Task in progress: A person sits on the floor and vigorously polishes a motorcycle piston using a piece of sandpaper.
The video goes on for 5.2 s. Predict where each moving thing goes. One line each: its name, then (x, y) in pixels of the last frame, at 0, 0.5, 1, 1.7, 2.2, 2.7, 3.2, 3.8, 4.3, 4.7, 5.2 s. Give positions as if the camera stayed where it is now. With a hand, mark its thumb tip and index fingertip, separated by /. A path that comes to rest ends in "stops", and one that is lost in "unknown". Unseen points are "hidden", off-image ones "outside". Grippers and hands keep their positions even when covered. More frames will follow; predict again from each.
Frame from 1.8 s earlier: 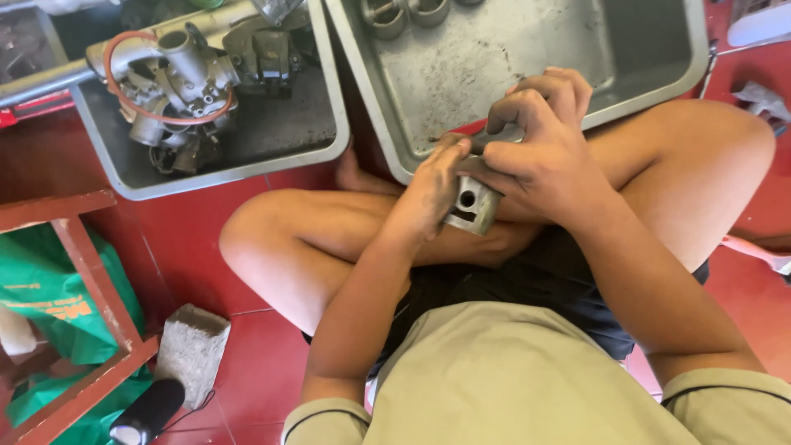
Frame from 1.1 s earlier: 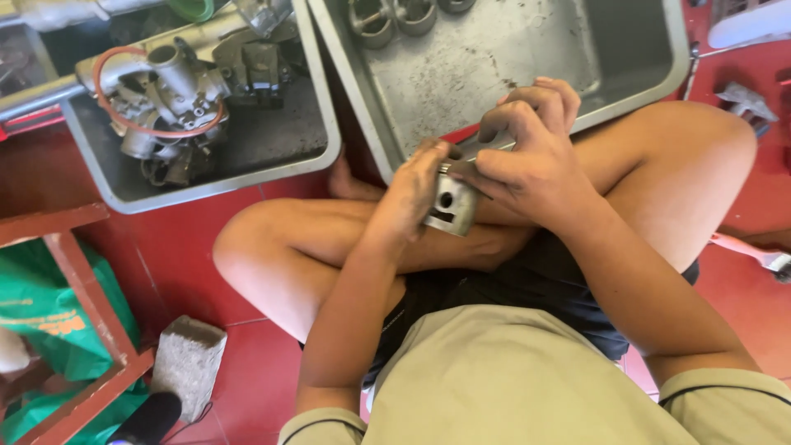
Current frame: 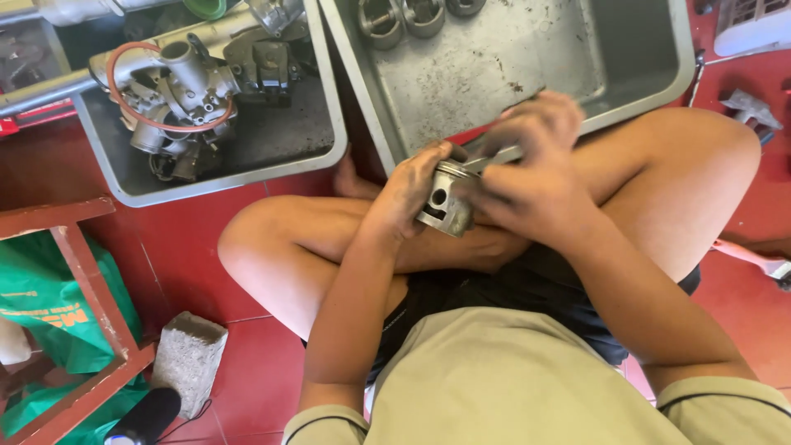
silver metal piston: (447, 199) (448, 199) (448, 166) (443, 160) (442, 150) (447, 175) stops
dark gray sandpaper piece: (472, 183) (518, 118) (512, 147) (474, 169) (530, 130) (480, 159) (488, 140) (493, 145) (480, 153) (476, 159) (478, 165)
left hand: (442, 144)/(463, 156) (442, 143)/(463, 151) (441, 154)/(441, 117) (436, 138)/(446, 109) (413, 133)/(440, 112) (383, 163)/(449, 133) (412, 182)/(445, 134) (411, 182)/(449, 133) (428, 190)/(449, 137) (432, 187)/(446, 141) (428, 171)/(449, 138)
right hand: (451, 188)/(490, 182) (498, 100)/(527, 108) (495, 125)/(521, 142) (445, 157)/(491, 171) (520, 110)/(549, 140) (449, 154)/(477, 145) (459, 134)/(491, 136) (465, 135)/(502, 147) (456, 151)/(480, 152) (449, 154)/(472, 155) (452, 157)/(471, 163)

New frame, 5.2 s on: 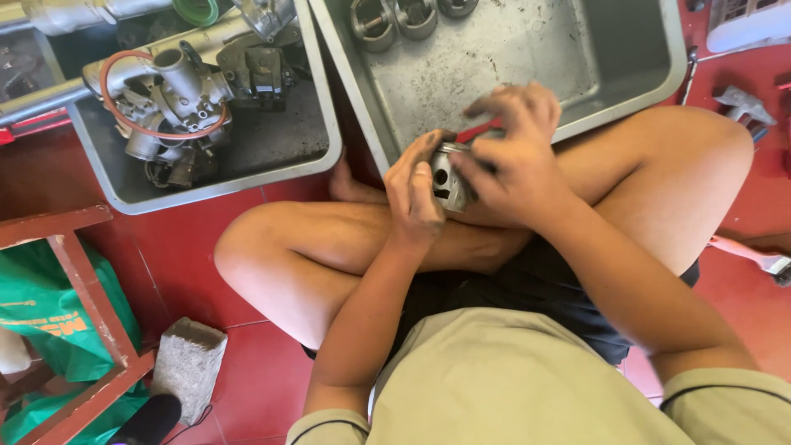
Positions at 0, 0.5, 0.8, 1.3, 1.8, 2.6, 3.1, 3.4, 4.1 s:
dark gray sandpaper piece: (477, 162) (493, 146) (475, 182) (464, 195) (457, 198) (486, 172) (484, 162) (463, 189) (494, 142)
left hand: (427, 170)/(446, 136) (433, 179)/(448, 141) (425, 166)/(455, 133) (425, 153)/(455, 124) (415, 158)/(430, 143) (418, 161)/(439, 141) (407, 151)/(428, 157) (420, 148)/(436, 153) (411, 159)/(437, 143)
right hand: (450, 155)/(470, 160) (466, 138)/(492, 151) (445, 170)/(466, 173) (431, 180)/(468, 188) (437, 198)/(458, 194) (465, 160)/(478, 154) (450, 149)/(494, 159) (429, 184)/(471, 191) (463, 133)/(499, 140)

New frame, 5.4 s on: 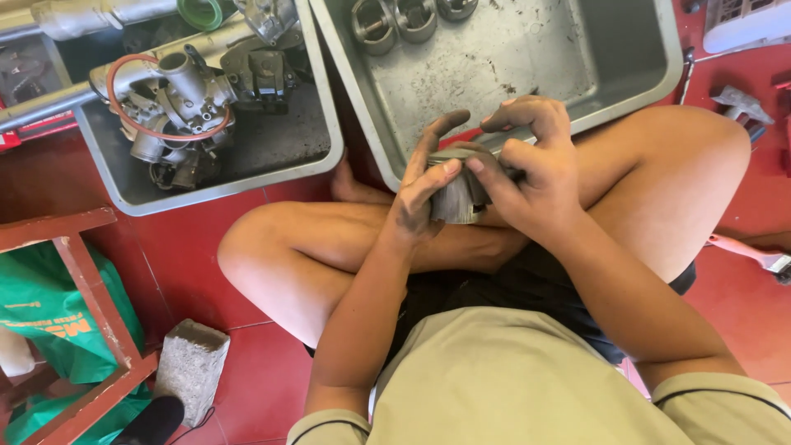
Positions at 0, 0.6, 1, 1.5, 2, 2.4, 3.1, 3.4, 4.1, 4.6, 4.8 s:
silver metal piston: (456, 188) (453, 165) (447, 166) (441, 166) (436, 169) (440, 169) (446, 179) (442, 181) (433, 175) (433, 176) (436, 181)
dark gray sandpaper piece: (489, 176) (526, 137) (511, 147) (521, 136) (491, 162) (491, 153) (494, 155) (491, 157) (496, 163) (506, 135) (499, 158)
left hand: (453, 161)/(461, 109) (468, 183)/(438, 103) (459, 171)/(426, 96) (457, 195)/(445, 105) (400, 139)/(444, 126) (406, 134)/(439, 134) (455, 172)/(433, 131) (457, 189)/(436, 138) (395, 156)/(420, 129) (402, 162)/(428, 137) (423, 181)/(430, 150)
right hand: (464, 152)/(511, 180) (517, 109)/(540, 147) (501, 124)/(521, 152) (494, 113)/(509, 139) (465, 140)/(492, 171) (465, 136)/(505, 170) (471, 142)/(503, 168) (469, 149)/(511, 177) (474, 150)/(507, 181) (481, 121)/(516, 152) (474, 139)/(520, 174)

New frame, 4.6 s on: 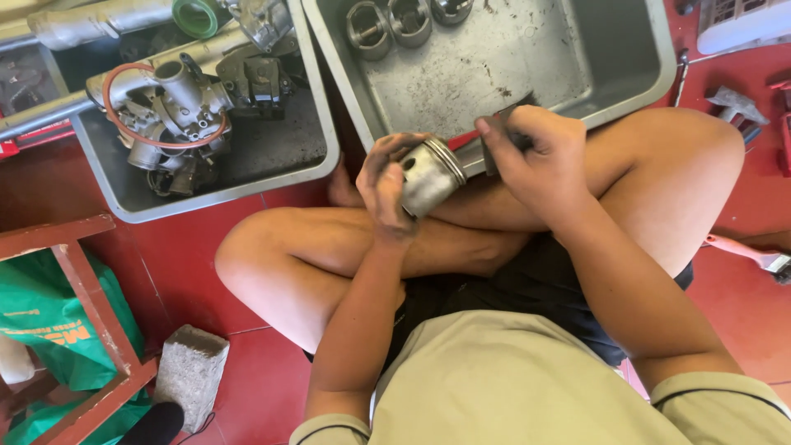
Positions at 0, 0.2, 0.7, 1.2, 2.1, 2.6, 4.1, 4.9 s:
silver metal piston: (430, 177) (433, 183) (436, 185) (443, 188) (447, 189) (449, 183) (438, 176) (443, 180)
dark gray sandpaper piece: (502, 136) (496, 159) (483, 156) (489, 152) (494, 152) (496, 148) (513, 138) (493, 144)
left hand: (399, 163)/(425, 139) (420, 182)/(426, 151) (423, 174)/(441, 151) (432, 177)/(445, 156) (431, 176)/(446, 157) (429, 166)/(449, 155) (412, 155)/(439, 145) (421, 158)/(441, 153)
right hand: (477, 122)/(513, 153) (470, 140)/(516, 174) (462, 146)/(516, 175) (460, 149)/(509, 168) (459, 144)/(500, 171) (463, 137)/(504, 163) (480, 123)/(508, 150) (460, 136)/(495, 158)

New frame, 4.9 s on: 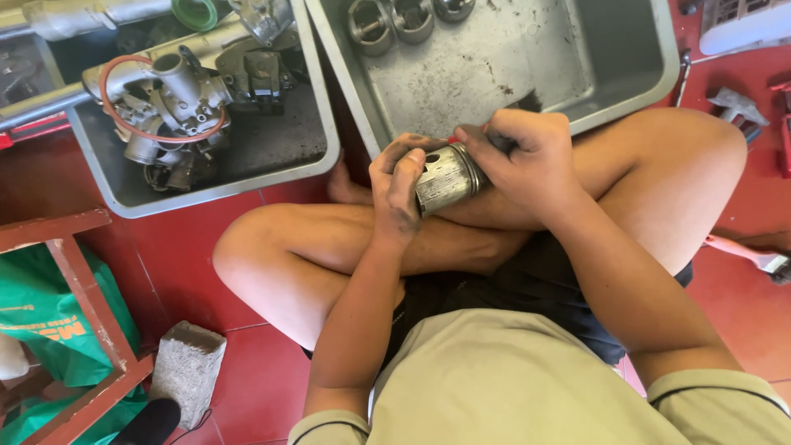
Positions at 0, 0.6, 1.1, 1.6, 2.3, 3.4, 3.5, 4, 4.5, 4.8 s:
left hand: (423, 156)/(444, 150) (431, 158)/(449, 149) (431, 159)/(449, 150) (436, 161)/(454, 154) (424, 152)/(451, 148) (409, 139)/(437, 143) (404, 138)/(430, 141) (412, 145)/(433, 150) (420, 145)/(441, 146) (420, 146)/(443, 148)
right hand: (463, 133)/(498, 156) (465, 134)/(500, 157) (465, 130)/(503, 154) (467, 135)/(499, 156) (462, 131)/(496, 153) (463, 125)/(504, 159) (463, 136)/(505, 170) (461, 128)/(506, 156) (461, 130)/(502, 159) (460, 124)/(505, 152)

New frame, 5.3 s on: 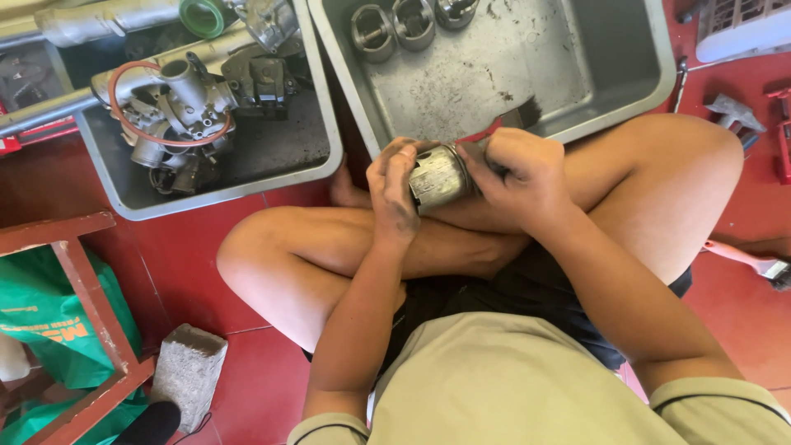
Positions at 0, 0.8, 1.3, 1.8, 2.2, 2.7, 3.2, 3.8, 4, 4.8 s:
silver metal piston: (440, 178) (433, 174) (445, 183) (451, 194) (435, 172) (459, 147) (459, 153) (456, 169) (448, 168) (436, 159)
dark gray sandpaper piece: (487, 159) (509, 146) (494, 154) (491, 152) (521, 129) (516, 140) (509, 146) (522, 118) (510, 116) (502, 127)
left hand: (415, 151)/(441, 150) (401, 152)/(433, 145) (422, 167)/(442, 153) (445, 191)/(443, 173) (439, 179)/(425, 142) (475, 170)/(420, 103) (481, 186)/(437, 120) (442, 166)/(444, 115) (416, 156)/(445, 129) (413, 142)/(439, 119)
right hand: (463, 150)/(504, 179) (485, 129)/(519, 161) (465, 143)/(507, 176) (465, 144)/(521, 174) (505, 107)/(533, 145) (503, 102)/(520, 140) (500, 117)/(522, 150) (503, 116)/(529, 119) (500, 123)/(518, 109) (500, 132)/(509, 117)

